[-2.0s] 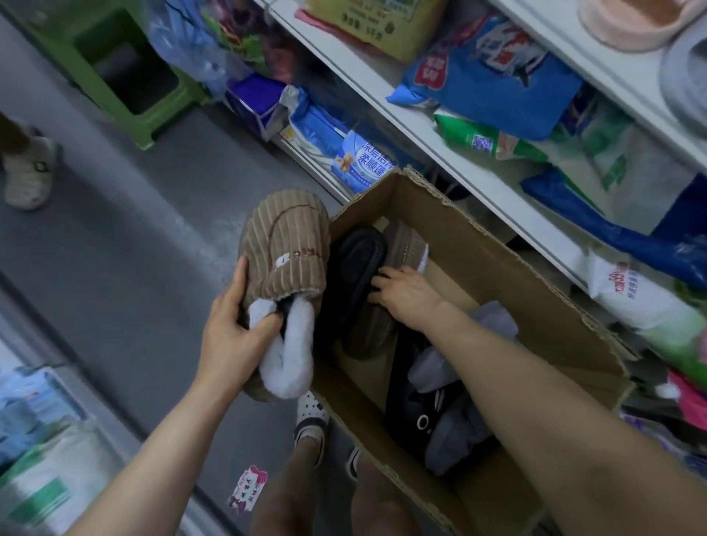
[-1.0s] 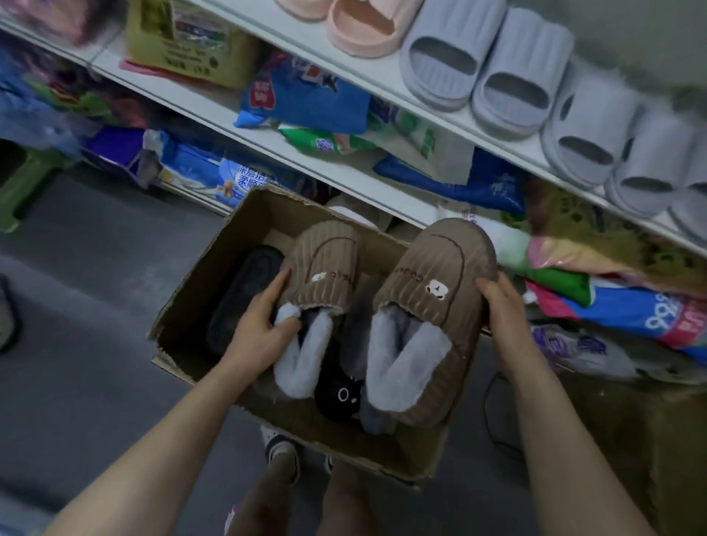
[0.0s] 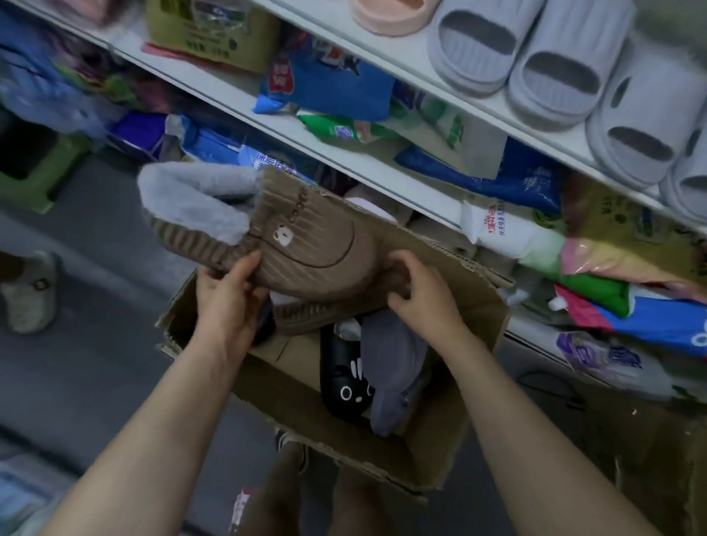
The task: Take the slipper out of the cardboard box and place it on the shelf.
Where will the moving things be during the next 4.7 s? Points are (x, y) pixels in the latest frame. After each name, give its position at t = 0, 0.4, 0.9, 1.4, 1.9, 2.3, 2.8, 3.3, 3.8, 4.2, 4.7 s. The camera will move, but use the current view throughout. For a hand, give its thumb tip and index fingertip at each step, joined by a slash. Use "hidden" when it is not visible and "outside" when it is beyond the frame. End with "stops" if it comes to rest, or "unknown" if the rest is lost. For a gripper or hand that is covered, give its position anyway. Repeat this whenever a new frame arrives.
brown corduroy slipper with white lining: (337, 301) (332, 293) (366, 318) (428, 374) (426, 379) (540, 400) hidden hidden hidden hidden hidden
brown corduroy slipper with white bear: (263, 232) (242, 315) (258, 336) (353, 374) (337, 361) (397, 348) hidden hidden hidden hidden hidden
left hand: (258, 255)/(238, 244) (201, 308)/(212, 299) (222, 326)/(221, 311) (359, 380)/(337, 340) (326, 378)/(299, 313) (367, 368)/(351, 264) outside unknown
right hand: (387, 294)/(386, 255) (364, 293)/(364, 241) (385, 297)/(384, 285) (428, 366)/(466, 336) (447, 389)/(474, 349) (573, 412)/(604, 357) outside unknown

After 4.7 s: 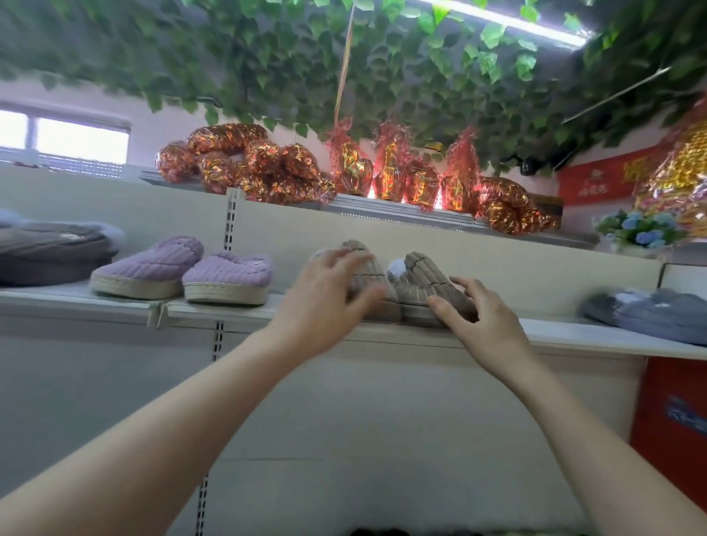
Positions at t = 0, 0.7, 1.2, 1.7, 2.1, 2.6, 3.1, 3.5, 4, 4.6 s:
brown corduroy slipper with white lining: (429, 292) (401, 287) (414, 290) stops
brown corduroy slipper with white bear: (359, 282) (345, 278) (338, 281) stops
left hand: (379, 283)/(370, 251) (353, 316)/(356, 283) (182, 526)/(206, 479) unknown
right hand: (432, 300)/(444, 280) (408, 310)/(414, 282) (330, 476)/(333, 432) outside unknown

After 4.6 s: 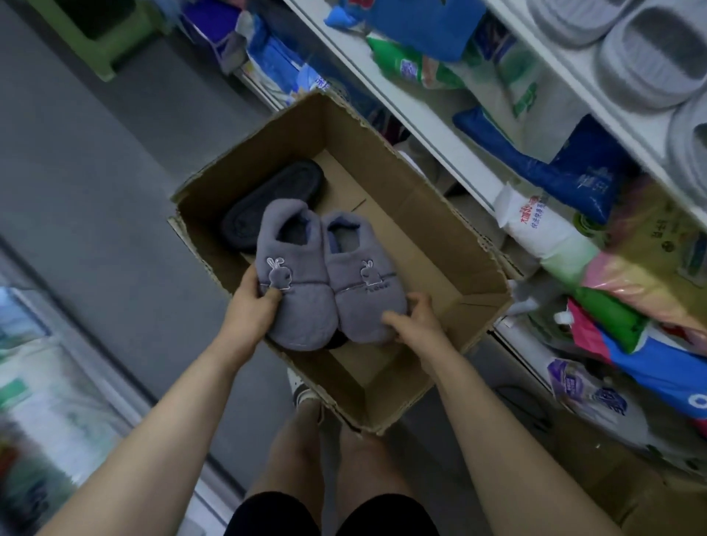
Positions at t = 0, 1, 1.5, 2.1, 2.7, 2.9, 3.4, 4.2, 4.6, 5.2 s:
gray plush rabbit slipper: (362, 279) (537, 374) outside hidden hidden hidden hidden hidden hidden hidden
gray plush rabbit slipper: (294, 274) (387, 290) outside hidden hidden hidden hidden hidden hidden hidden
left hand: (283, 279)/(274, 261) (360, 326)/(366, 268) outside unknown
right hand: (378, 315)/(398, 299) (565, 425)/(609, 380) outside unknown

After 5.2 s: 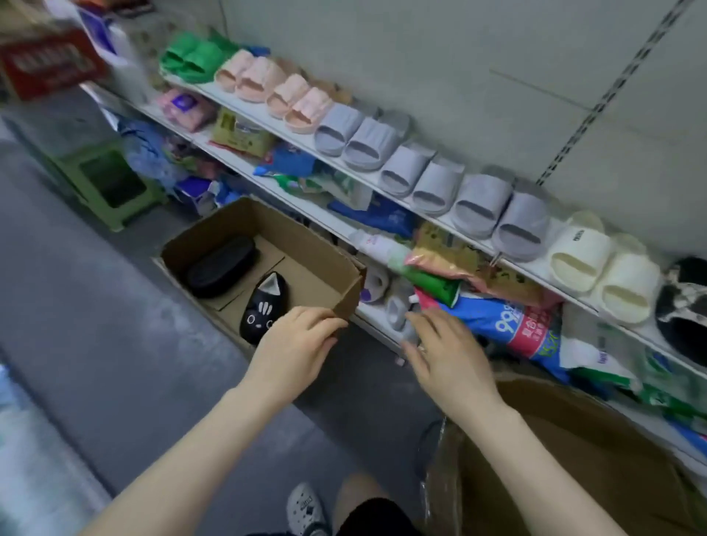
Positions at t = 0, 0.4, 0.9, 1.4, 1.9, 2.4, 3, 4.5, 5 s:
black cat-face slipper: (264, 308) (264, 308) (263, 306) (288, 285) (290, 294) (290, 268) (346, 279) hidden hidden
black cat-face slipper: (221, 265) (221, 265) (222, 253) (248, 264) (254, 274) (247, 257) (303, 250) hidden hidden
left hand: (331, 338)/(341, 325) (239, 313)/(246, 298) (226, 277)/(218, 253) (250, 270)/(245, 250) (256, 279)/(243, 259) (245, 254)/(235, 242) (290, 243)/(295, 224) unknown
right hand: (405, 339)/(411, 320) (300, 296)/(301, 282) (255, 298)/(270, 293) (274, 289)/(285, 282) (281, 295)/(302, 294) (284, 260)/(302, 261) (342, 279)/(361, 275) unknown

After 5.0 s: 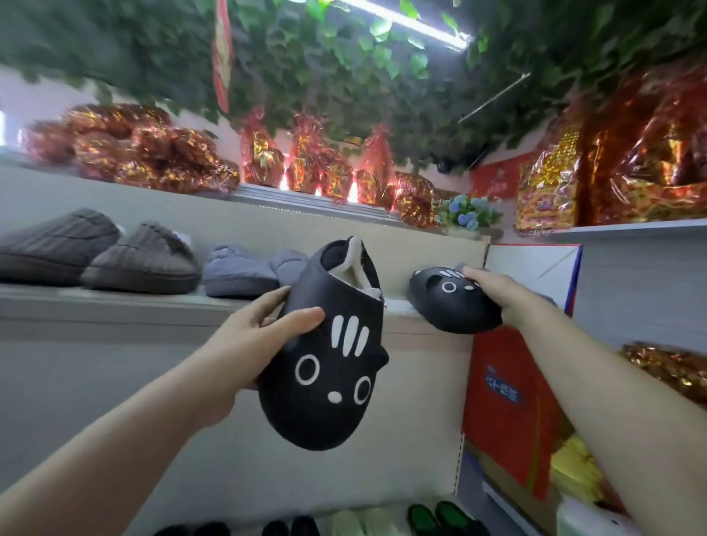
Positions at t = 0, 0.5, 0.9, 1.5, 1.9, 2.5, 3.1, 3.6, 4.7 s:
brown corduroy slipper with white bear: (53, 249) (53, 249) (53, 249) (53, 249) (53, 249) (53, 249) (53, 249) (53, 249) (80, 242)
gray plush rabbit slipper: (289, 267) (289, 267) (289, 267) (289, 267) (289, 267) (289, 267) (289, 267) (287, 273) (325, 275)
black cat-face slipper: (455, 300) (474, 305) (455, 294) (432, 290) (437, 291) (446, 293) (413, 288) (423, 287) (423, 287)
black cat-face slipper: (324, 345) (416, 285) (378, 279) (382, 286) (384, 285) (370, 286) stops
left hand: (328, 315)/(313, 285) (420, 253)/(420, 270) (373, 247)/(372, 260) (421, 302)/(402, 268) (419, 299)/(402, 270) (450, 301)/(438, 275) (402, 294)/(394, 265) (271, 283)/(265, 269) (48, 265)/(51, 230)
right hand: (456, 272)/(455, 284) (447, 279)/(449, 268) (449, 262)/(445, 268) (430, 287)/(431, 269) (446, 280)/(444, 266) (476, 296)/(481, 280) (423, 289)/(423, 270) (300, 285)/(300, 259) (75, 265)/(118, 237)

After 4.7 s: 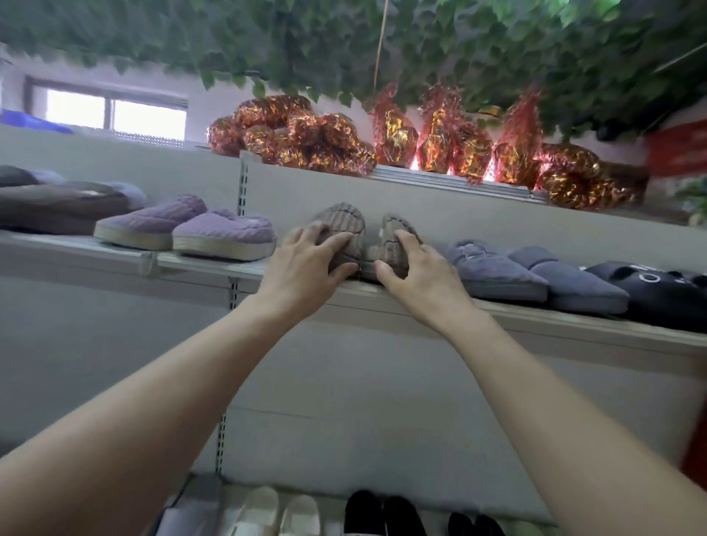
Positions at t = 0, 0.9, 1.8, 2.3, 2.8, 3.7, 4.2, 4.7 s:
brown corduroy slipper with white lining: (394, 248) (415, 247) (415, 247) hidden hidden hidden hidden hidden
gray-brown ribbed slipper: (20, 177) (20, 177) (20, 177) (13, 195) (16, 194) outside stops
gray-brown ribbed slipper: (64, 207) (64, 207) (64, 207) (60, 201) (92, 205) (146, 213) stops
lilac slipper with cream sole: (149, 223) (157, 218) (177, 223) (177, 223) (177, 223) (177, 223) (177, 223) hidden
lilac slipper with cream sole: (224, 235) (212, 234) (250, 237) (250, 237) (250, 237) hidden hidden hidden
left hand: (353, 261)/(346, 227) (154, 241)/(157, 214) outside outside outside outside outside outside
right hand: (376, 263)/(395, 233) (205, 245)/(220, 214) (76, 214)/(89, 188) outside/(8, 184) outside/(20, 193) outside outside outside

